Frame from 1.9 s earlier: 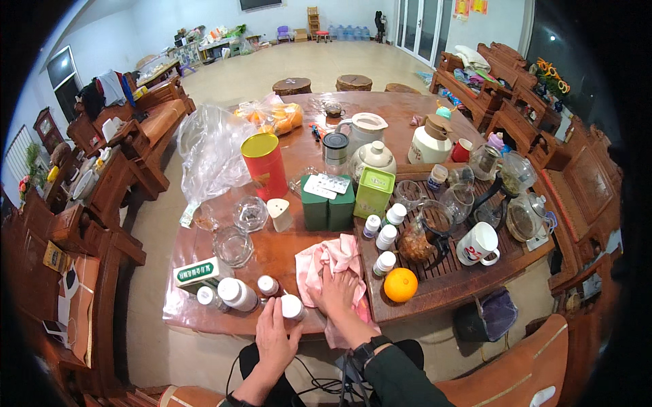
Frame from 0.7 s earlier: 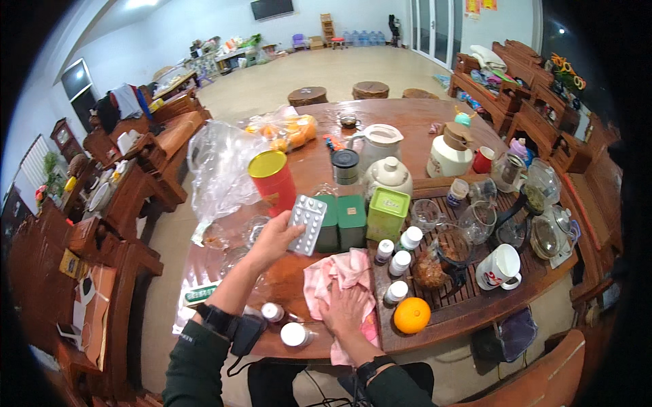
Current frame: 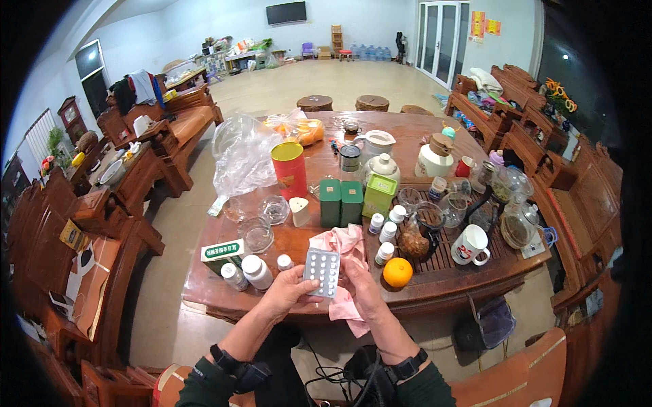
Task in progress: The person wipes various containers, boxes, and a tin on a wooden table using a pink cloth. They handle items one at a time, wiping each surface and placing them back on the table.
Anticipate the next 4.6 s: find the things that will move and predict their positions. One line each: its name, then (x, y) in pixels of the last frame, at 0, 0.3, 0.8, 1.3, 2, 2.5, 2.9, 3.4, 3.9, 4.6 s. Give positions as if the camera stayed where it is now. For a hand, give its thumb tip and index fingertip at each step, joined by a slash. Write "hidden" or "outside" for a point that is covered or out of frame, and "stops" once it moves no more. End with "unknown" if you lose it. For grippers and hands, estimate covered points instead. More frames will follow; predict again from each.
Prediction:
pink cloth: (344, 254) (344, 254) (344, 254) (344, 254) (344, 254) (344, 254) (344, 254) (346, 267) (342, 265) (343, 270)
silver pill blister packs: (322, 273) (345, 296) (440, 320) (404, 319) (391, 320) (371, 323) (396, 319) (404, 342) (398, 334) (357, 317)
left hand: (319, 283)/(323, 272) (341, 303)/(344, 294) (380, 318)/(381, 313) (371, 330)/(367, 321) (362, 344)/(359, 323) (346, 332)/(341, 321) (343, 319)/(345, 314) (341, 302)/(346, 294) (335, 297)/(337, 289) (338, 306)/(341, 309)
right hand: (347, 265)/(330, 261) (346, 290)/(337, 285) (443, 316)/(440, 311) (410, 316)/(405, 313) (397, 320)/(392, 314) (377, 321)/(371, 315) (399, 322)/(394, 314) (406, 341)/(403, 338) (401, 334)/(398, 329) (363, 316)/(357, 308)

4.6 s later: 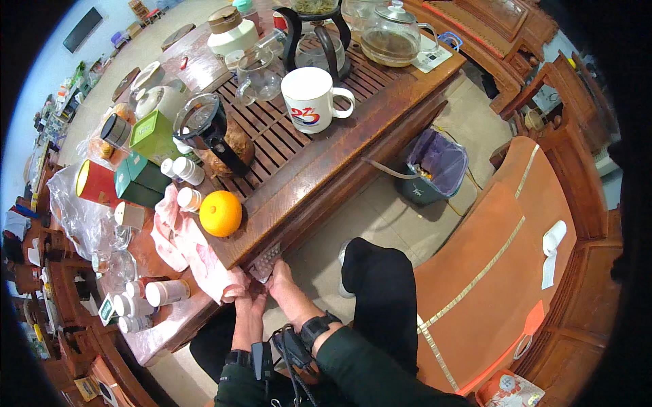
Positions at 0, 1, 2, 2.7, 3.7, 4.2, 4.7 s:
pink cloth: (192, 249) (192, 249) (192, 249) (192, 249) (192, 249) (198, 223) (190, 241)
silver pill blister packs: (266, 263) (313, 234) (308, 236) (306, 244) hidden hidden hidden
wooden table drawer: (285, 247) (309, 227) (324, 241) (321, 239) hidden hidden hidden
dark green tea tin: (134, 186) (134, 186) (134, 186) (134, 186) (134, 186) (151, 182) (119, 211)
left hand: (237, 267)/(248, 263) (278, 277)/(283, 273) (302, 315)/(309, 310) (305, 305)/(312, 303) (177, 263)/(177, 236) (155, 197)/(134, 157) (119, 232)/(92, 201)
right hand: (273, 255)/(263, 250) (321, 230)/(314, 225) (313, 224)/(321, 233) (331, 270)/(331, 269) (272, 279)/(275, 276) (199, 243)/(186, 220) (186, 232)/(187, 212)

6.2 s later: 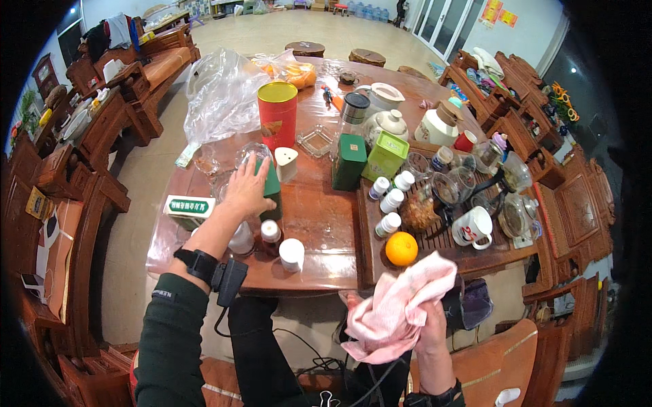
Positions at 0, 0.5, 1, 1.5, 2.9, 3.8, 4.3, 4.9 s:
pink cloth: (397, 307) (419, 311) (306, 204) (308, 183) (314, 231) (359, 235) (359, 235) (328, 250)
cream toothpick holder: (286, 163) (286, 163) (288, 158) (279, 152) (278, 144) (287, 143) stops
left hand: (270, 208)/(267, 158) (282, 222)/(280, 177) (288, 175)/(288, 144) (289, 169)/(289, 158) (294, 159)/(290, 148) (319, 120)/(320, 124) (315, 108)/(314, 109) (356, 170)/(361, 137)
right hand: (420, 297)/(413, 280) (452, 300)/(451, 271) (312, 220)/(325, 189) (295, 184)/(299, 163) (309, 232)/(311, 208) (325, 219)/(308, 217) (343, 210)/(308, 208) (315, 253)/(322, 228)

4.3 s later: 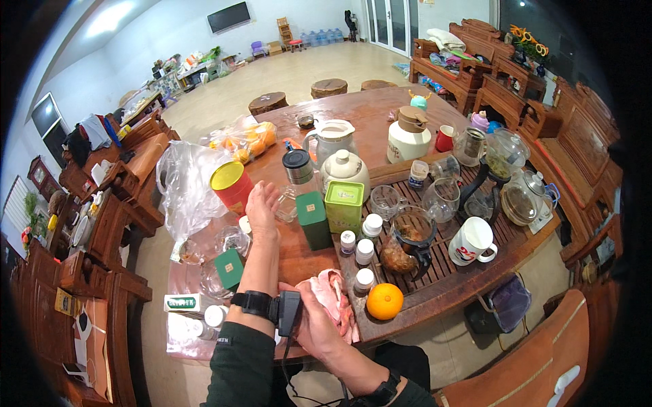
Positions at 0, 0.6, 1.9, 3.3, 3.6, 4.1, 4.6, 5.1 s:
pink cloth: (331, 300) (321, 313) (304, 270) (306, 268) (312, 307) (335, 365) (303, 324) (309, 287)
dark green tea tin: (314, 219) (320, 224) (271, 226) (257, 239) stops
white medicine bottle with wide cap: (274, 334) (274, 334) (274, 334) (274, 334) (280, 338) (278, 349) (255, 356) (269, 332)
left hand: (258, 184)/(264, 181) (327, 225)/(321, 189) (269, 241)/(266, 203) (272, 281)/(265, 239) (283, 340)/(290, 313) (278, 344)/(288, 330) (254, 354)/(260, 336) (286, 352)/(289, 331)
right hand: (304, 285)/(275, 287) (310, 317)/(311, 292) (300, 252)/(302, 227) (304, 260)/(305, 238) (311, 311)/(317, 284) (342, 360)/(341, 339) (313, 351)/(311, 314) (310, 276)/(312, 253)

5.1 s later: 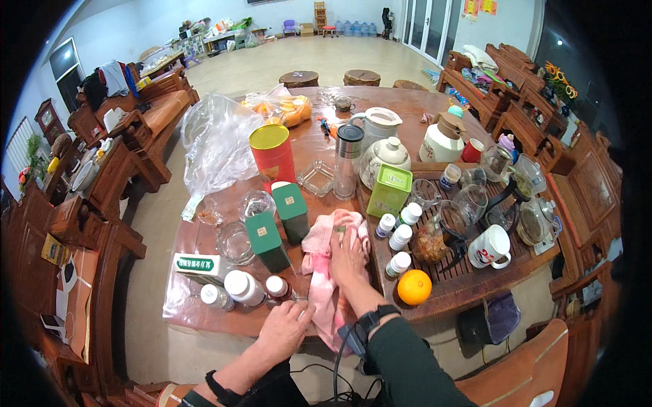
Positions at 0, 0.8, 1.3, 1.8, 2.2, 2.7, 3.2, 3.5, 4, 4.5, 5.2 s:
pink cloth: (328, 267) (339, 309) (331, 253) (338, 296) (347, 313) (336, 301) (413, 358) (460, 300) (421, 317) (400, 318) (397, 320)
white medicine bottle with wide cap: (300, 305) (320, 270) (320, 261) (320, 254) (320, 249) (317, 242) stops
orange: (414, 287) (414, 287) (414, 287) (414, 287) (414, 287) (414, 287) (414, 287) (411, 287) (376, 300) (328, 284) (323, 285)
left hand: (303, 330)/(312, 308) (313, 274)/(322, 251) (321, 231)/(325, 218) (316, 241)/(320, 231) (314, 241)/(317, 228) (317, 244)/(318, 215) (387, 296)/(373, 264) (409, 307)/(392, 269) (375, 314)/(361, 286) (332, 298)/(314, 273) (394, 275)/(380, 242)
right hand: (330, 255)/(336, 233) (342, 317)/(341, 307) (327, 225)/(330, 215) (333, 286)/(335, 277) (333, 321)/(333, 311) (329, 298)/(330, 292) (422, 351)/(423, 339) (459, 299)/(462, 287) (426, 324)/(426, 312) (410, 324)/(409, 314) (389, 320)/(388, 306)

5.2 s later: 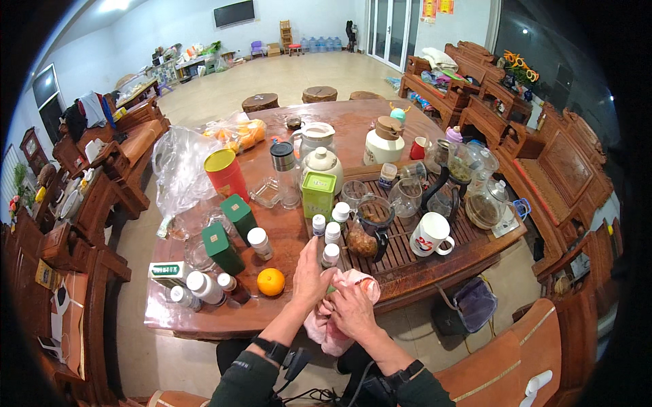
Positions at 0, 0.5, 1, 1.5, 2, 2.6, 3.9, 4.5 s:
pink cloth: (341, 310) (343, 295) (332, 354) (336, 354) (338, 332) (348, 329) (345, 346) (322, 341)
small white pill bottle: (330, 255) (334, 298) (338, 353) (333, 346) (257, 304) stops
small white pill bottle: (332, 233) (332, 233) (332, 233) (332, 233) (332, 233) (332, 233) (329, 329) (277, 314)
left hand: (333, 269)/(315, 240) (341, 296)/(332, 277) (337, 355)/(338, 337) (336, 348)/(334, 332) (263, 308)/(251, 293) (325, 270)/(318, 243) (332, 334)/(316, 299) (286, 319)/(273, 303)
right hand: (334, 311)/(330, 298) (354, 306)/(365, 279) (348, 315)/(326, 308) (345, 326)/(332, 315) (354, 313)/(348, 301) (368, 316)/(361, 301) (363, 324)/(340, 308) (332, 326)/(328, 309)

